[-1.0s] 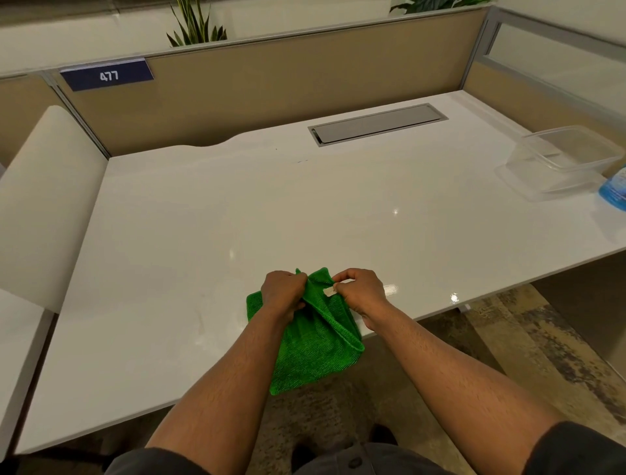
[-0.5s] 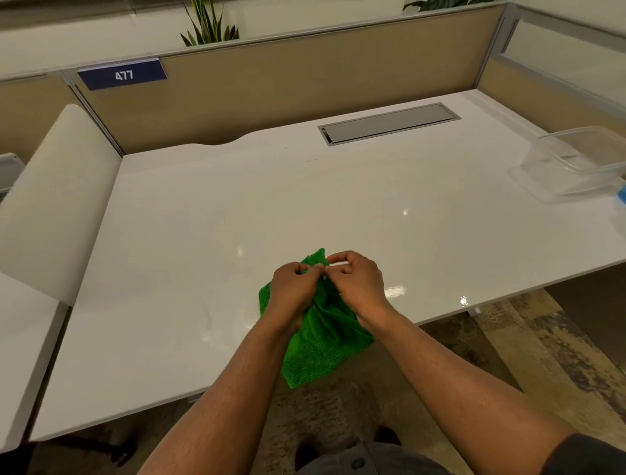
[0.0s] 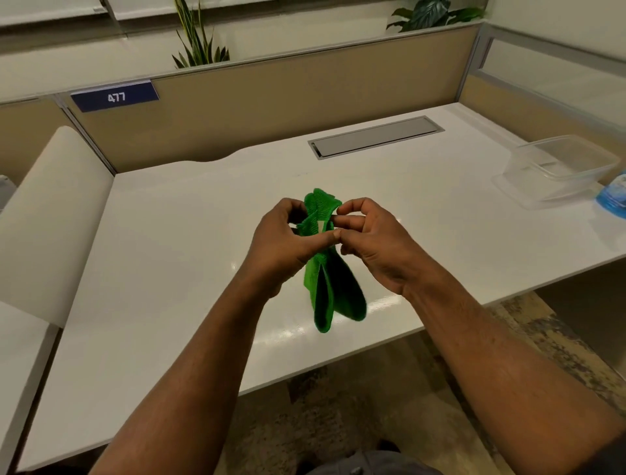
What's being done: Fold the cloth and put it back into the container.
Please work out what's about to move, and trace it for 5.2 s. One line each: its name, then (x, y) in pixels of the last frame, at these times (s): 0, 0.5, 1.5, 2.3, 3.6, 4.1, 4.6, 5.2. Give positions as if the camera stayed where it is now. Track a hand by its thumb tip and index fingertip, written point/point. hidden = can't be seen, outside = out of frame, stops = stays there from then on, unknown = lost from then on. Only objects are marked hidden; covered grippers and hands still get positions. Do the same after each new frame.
green cloth: (327, 264) (331, 242) (350, 268) (364, 225) (604, 144) (559, 153) (538, 162) (535, 137)
left hand: (338, 235)/(313, 215) (327, 202)/(334, 194) (326, 201)/(309, 211) (340, 226)/(368, 194) (610, 105)/(597, 104) (552, 121)/(539, 130) (528, 138)/(519, 140) (517, 130)/(516, 137)
right hand: (334, 235)/(336, 214) (364, 218)/(370, 191) (376, 202)/(384, 215) (364, 205)/(367, 197) outside/(619, 113) (559, 130)/(554, 132) (542, 141)/(555, 136) (566, 152)/(551, 140)

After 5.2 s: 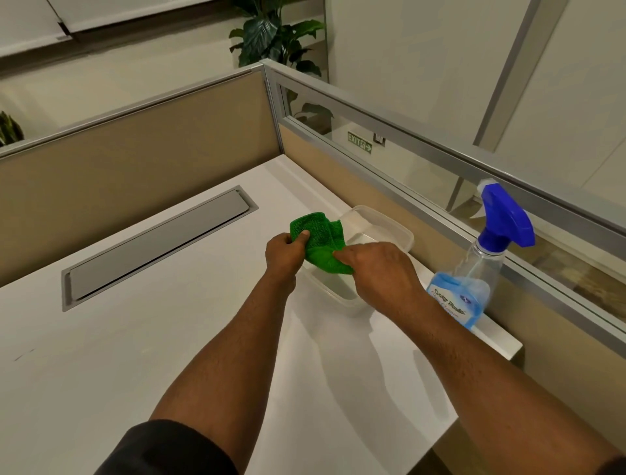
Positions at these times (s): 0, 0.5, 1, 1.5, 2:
green cloth: (322, 244) (330, 265) (342, 270) stops
blue spray bottle: (477, 266) (477, 266) (473, 266) (452, 164) (394, 214)
left hand: (303, 232)/(304, 241) (321, 247)/(313, 245) (332, 263)/(312, 241) (334, 270)/(312, 248) (340, 289)/(318, 264)
right hand: (355, 270)/(336, 252) (351, 279)/(364, 261) (449, 271)/(482, 263) (424, 177)/(454, 171) (376, 220)/(403, 210)

